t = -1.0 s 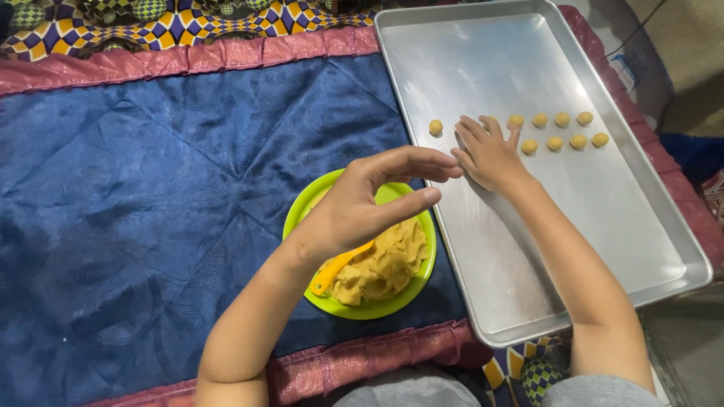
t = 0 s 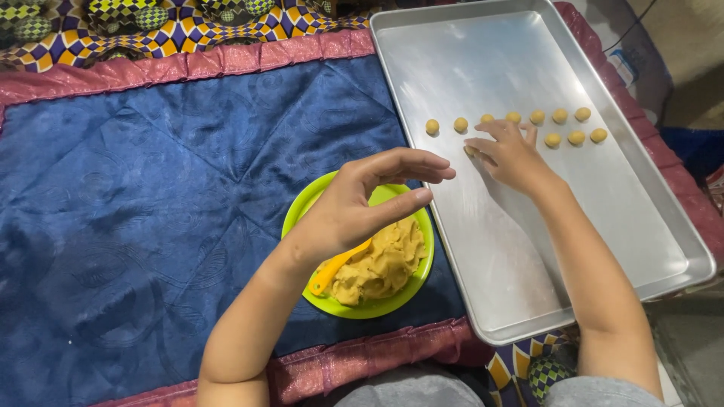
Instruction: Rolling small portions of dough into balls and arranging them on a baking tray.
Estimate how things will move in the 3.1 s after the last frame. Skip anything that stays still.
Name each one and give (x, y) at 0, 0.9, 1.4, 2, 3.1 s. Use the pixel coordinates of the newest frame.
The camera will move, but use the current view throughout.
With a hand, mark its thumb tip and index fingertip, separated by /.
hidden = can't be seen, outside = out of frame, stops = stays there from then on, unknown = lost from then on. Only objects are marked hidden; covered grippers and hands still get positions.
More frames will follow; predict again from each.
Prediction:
orange plastic measuring scoop: (337, 263) (337, 263) (347, 249) (331, 233) (318, 233)
left hand: (430, 192)/(448, 170) (426, 208)/(444, 179) (349, 251)/(335, 233) (330, 244)/(327, 244) (305, 240)/(308, 233)
right hand: (479, 154)/(468, 149) (502, 154)/(507, 143) (484, 157)/(482, 128) (399, 211)/(384, 191) (359, 242)/(361, 215)

